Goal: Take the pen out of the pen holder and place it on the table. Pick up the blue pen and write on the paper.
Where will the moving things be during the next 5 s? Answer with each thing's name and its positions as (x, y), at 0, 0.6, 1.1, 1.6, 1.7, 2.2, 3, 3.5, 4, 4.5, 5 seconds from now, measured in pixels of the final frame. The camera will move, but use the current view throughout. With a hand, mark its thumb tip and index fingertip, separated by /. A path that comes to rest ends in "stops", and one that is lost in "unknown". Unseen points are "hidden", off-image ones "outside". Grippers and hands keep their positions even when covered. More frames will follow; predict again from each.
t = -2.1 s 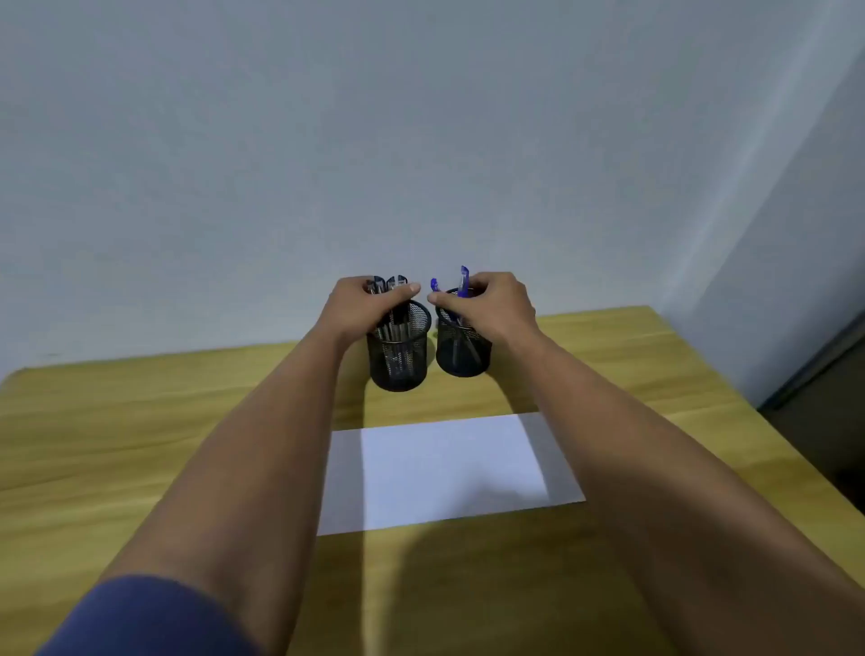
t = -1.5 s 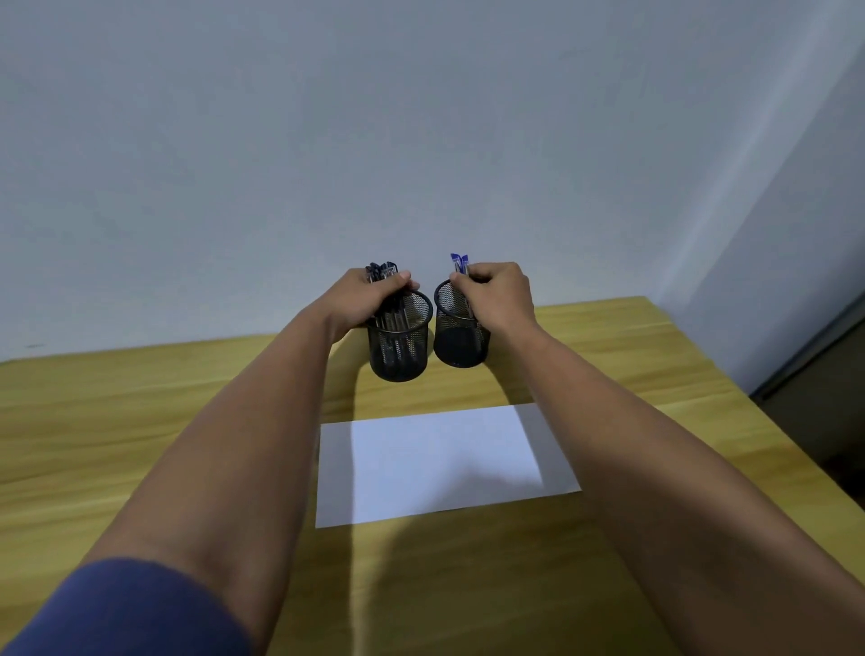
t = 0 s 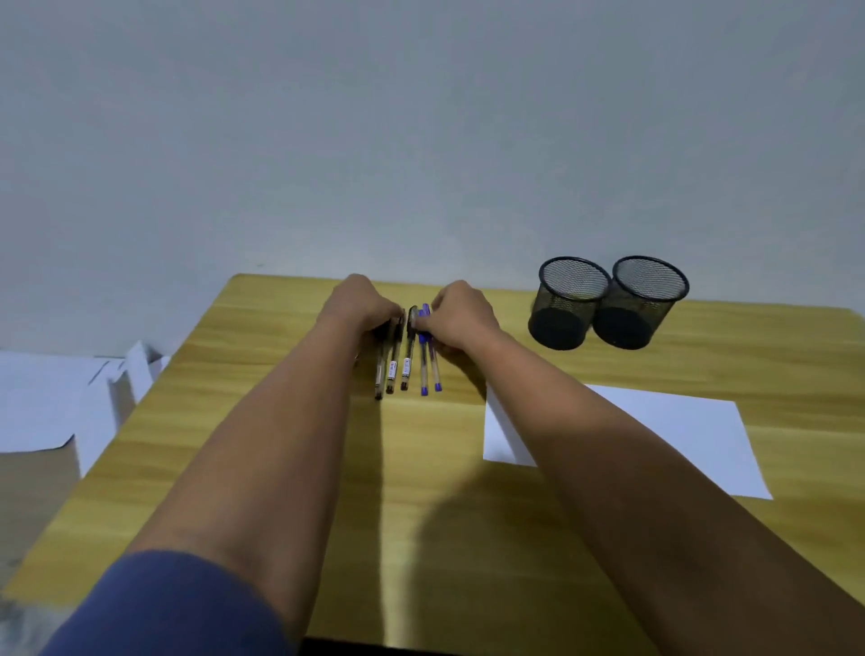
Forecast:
blue pen: (432, 352) (429, 348) (438, 345) (500, 310) (525, 294) (615, 272) (658, 331) (587, 406) (620, 407) (575, 347) (578, 373)
bunch of black pens: (387, 357) (383, 364) (385, 368) (409, 410) stops
left hand: (400, 314)/(376, 321) (394, 336)/(376, 330) (385, 321)/(369, 306) (458, 321)/(460, 318) (481, 314)/(481, 313) (574, 285)/(560, 338) (461, 365)/(462, 369) (486, 367)/(478, 348) (529, 433)/(515, 394) (526, 435)/(516, 397) (525, 434)/(510, 391)
right hand: (410, 323)/(434, 329) (435, 349)/(435, 347) (436, 341)/(444, 344) (503, 310)/(507, 309) (526, 288)/(535, 292) (596, 257)/(578, 287) (647, 327)/(627, 326) (569, 418)/(571, 396) (597, 425)/(602, 395) (560, 341)/(535, 343) (538, 347)/(537, 378)

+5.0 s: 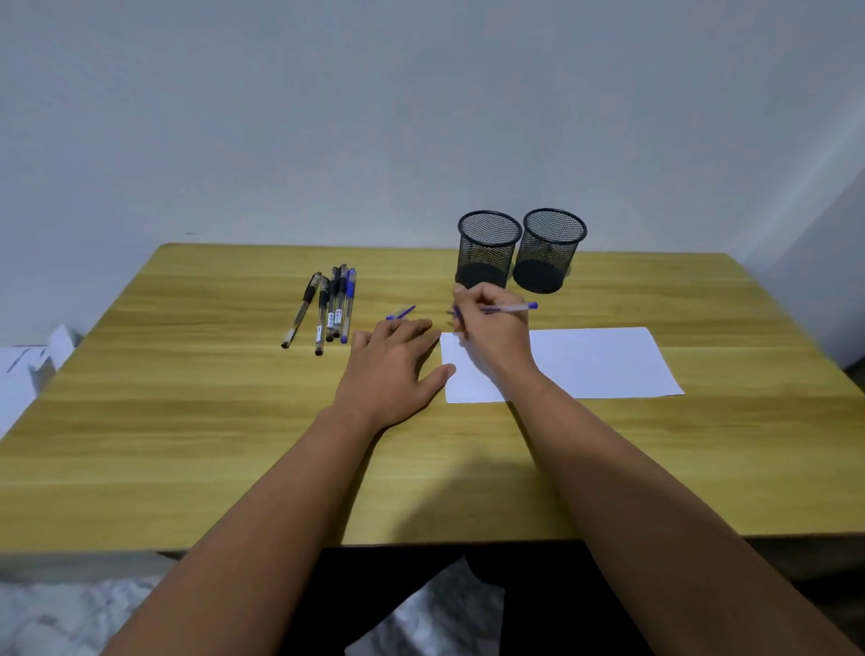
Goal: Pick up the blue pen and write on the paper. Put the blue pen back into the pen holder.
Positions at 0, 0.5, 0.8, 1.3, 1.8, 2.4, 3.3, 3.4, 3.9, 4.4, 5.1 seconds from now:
blue pen: (493, 310) (487, 310) (485, 310) (482, 308) (486, 307) (485, 308) (488, 305) (487, 306) (497, 302) (543, 288) (524, 279)
left hand: (448, 365)/(436, 331) (449, 363)/(439, 327) (449, 363)/(439, 329) (449, 362)/(440, 328) (449, 364)/(438, 332) (448, 366)/(439, 333) (447, 365)/(438, 333) (447, 364)/(437, 332) (448, 364)/(437, 332) (449, 365)/(437, 332) (393, 311)/(390, 311)
right hand: (459, 289)/(458, 316) (453, 305)/(467, 328) (451, 307)/(461, 330) (448, 313)/(458, 333) (457, 309)/(463, 330) (459, 313)/(471, 331) (461, 315)/(475, 331) (462, 314)/(475, 330) (471, 310)/(485, 325) (492, 265)/(516, 297) (525, 266)/(507, 271)

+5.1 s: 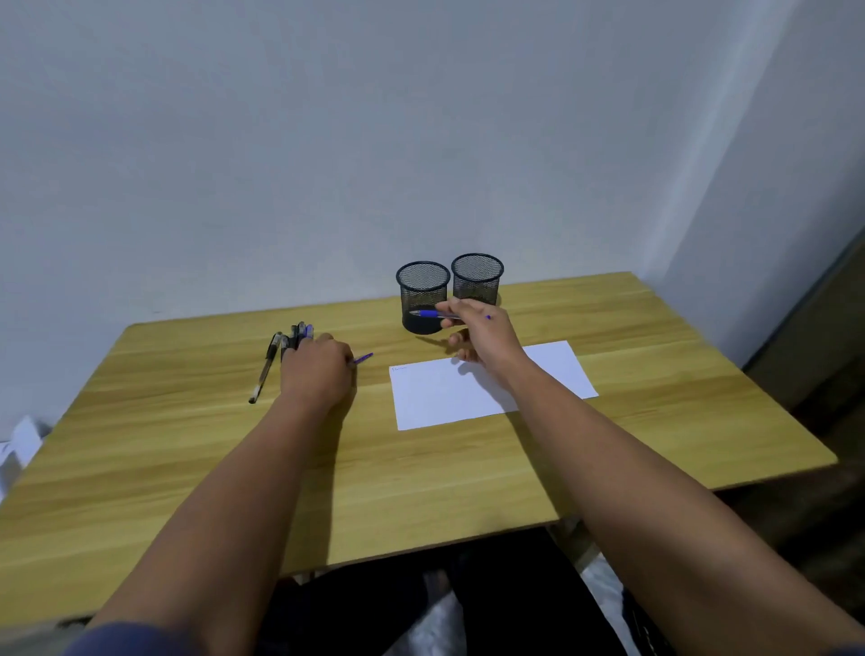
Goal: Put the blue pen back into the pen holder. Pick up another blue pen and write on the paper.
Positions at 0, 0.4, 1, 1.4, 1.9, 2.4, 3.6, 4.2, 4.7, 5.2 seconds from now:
blue pen: (451, 315) (432, 333) (439, 333) (437, 314) (496, 224) (484, 249) (472, 272) stops
blue pen: (309, 334) (309, 334) (309, 334) (309, 334) (309, 334) (309, 334) (309, 334) (335, 337) (398, 294) (447, 274)
blue pen cap: (361, 360) (372, 346) (399, 327) (410, 280) (502, 183) (485, 218) (473, 247) stops
blue pen cap: (309, 333) (309, 333) (309, 333) (309, 333) (309, 333) (309, 333) (309, 333) (318, 332) (366, 312) (360, 331)
left hand: (348, 358)/(346, 358) (360, 348)/(366, 344) (386, 326)/(392, 322) (398, 270)/(409, 264) (455, 248)/(455, 210) (491, 289)/(459, 273) (297, 337)/(303, 327) (285, 338)/(287, 317) (357, 319)/(361, 322) (433, 283)/(424, 315)
right hand: (452, 304)/(438, 310) (436, 337)/(432, 331) (442, 336)/(435, 332) (429, 322)/(428, 317) (486, 232)/(496, 234) (479, 254)/(485, 250) (312, 354)/(326, 357) (336, 342)/(354, 343) (406, 286)/(408, 294) (443, 264)/(435, 280)

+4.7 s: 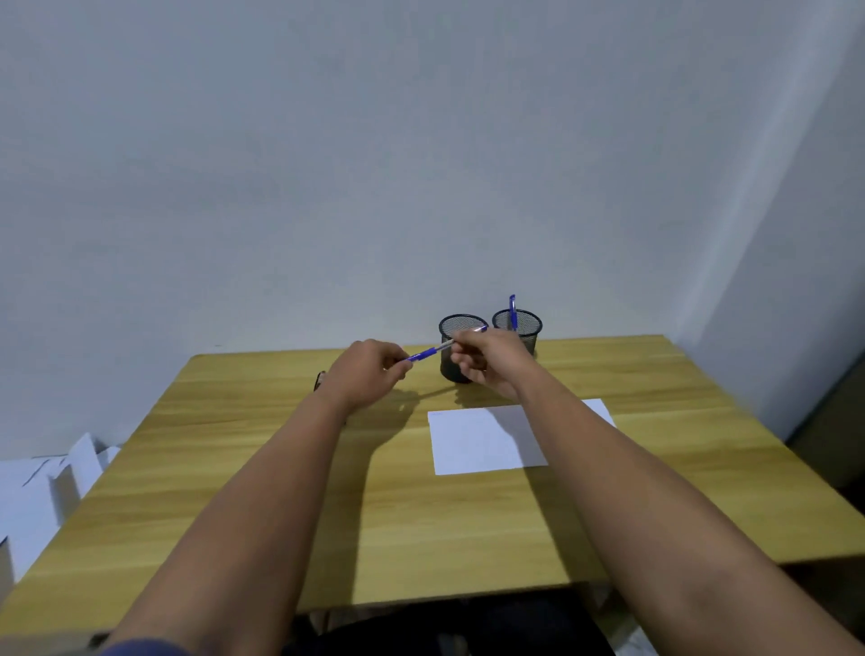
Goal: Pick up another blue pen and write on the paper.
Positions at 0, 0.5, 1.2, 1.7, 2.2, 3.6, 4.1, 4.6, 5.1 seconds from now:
blue pen: (446, 345) (495, 330) (537, 365) (494, 393) (485, 392) stops
blue pen cap: (412, 358) (405, 376) (396, 398) stops
left hand: (405, 365)/(408, 368) (479, 337)/(470, 365) (386, 404)/(380, 400) (436, 440)/(430, 418) stops
right hand: (452, 338)/(453, 345) (487, 319)/(479, 333) (507, 363)/(506, 370) (466, 393)/(461, 397) (450, 382)/(462, 406) (453, 392)/(462, 413) (459, 395)/(469, 415) (465, 392)/(478, 412) (466, 393)/(479, 412)

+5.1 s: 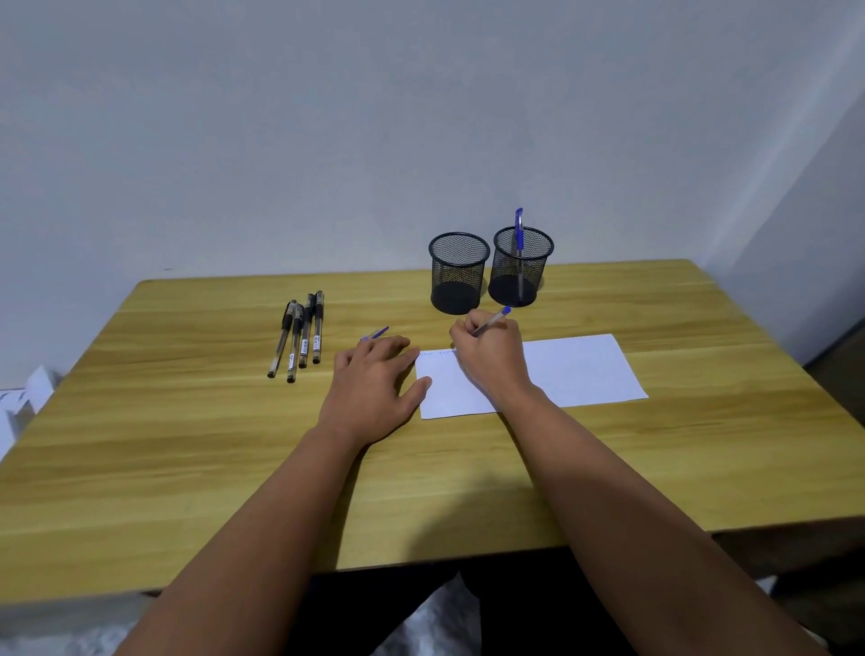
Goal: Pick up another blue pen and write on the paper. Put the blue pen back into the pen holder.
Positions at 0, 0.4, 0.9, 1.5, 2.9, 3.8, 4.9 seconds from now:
blue pen: (482, 327) (504, 321) (507, 321) (500, 320) (476, 307) (472, 311) (526, 239)
blue pen cap: (376, 334) (376, 334) (376, 334) (376, 334) (409, 302) (440, 283) (528, 207)
left hand: (424, 378)/(417, 350) (424, 378)/(417, 351) (425, 377)/(417, 350) (421, 376)/(417, 349) (396, 308)/(404, 313) (425, 262)/(438, 274) (534, 269)/(505, 253)
right hand: (460, 326)/(475, 348) (473, 320)/(486, 341) (471, 309)/(475, 330) (463, 312)/(471, 333) (478, 313)/(473, 308) (469, 316)/(464, 310) (526, 229)/(532, 230)

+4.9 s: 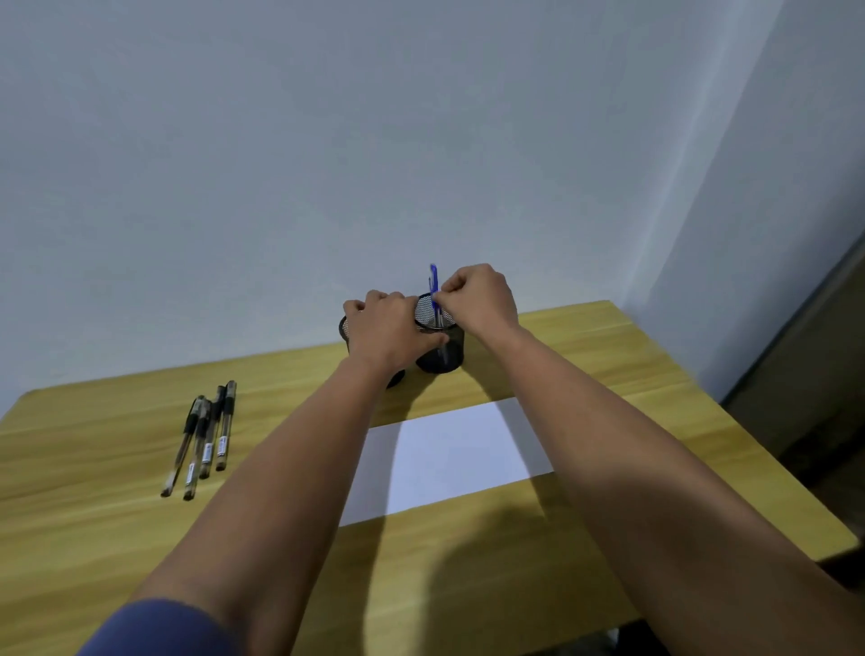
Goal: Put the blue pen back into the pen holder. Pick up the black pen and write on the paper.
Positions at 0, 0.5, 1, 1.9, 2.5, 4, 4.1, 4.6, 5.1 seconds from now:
black pen: (226, 426) (217, 427) (210, 429) (314, 362) (350, 333) (424, 408) (427, 412) (422, 419) (417, 421)
black pen cap: hidden hidden (220, 393) (281, 382) hidden hidden (284, 433) stops
left hand: (447, 338)/(419, 322) (301, 319)/(291, 303) (202, 424)/(213, 403) (281, 391)/(286, 381) (327, 364)/(324, 406) (342, 468)/(336, 445) (342, 479)/(335, 450) stops
right hand: (437, 297)/(442, 298) (364, 283)/(358, 287) (214, 440)/(236, 437) (331, 345)/(334, 353) (351, 324)/(336, 343) (405, 397)/(400, 409) (407, 402)/(400, 413) (387, 398)/(399, 425) (388, 406)/(397, 431)

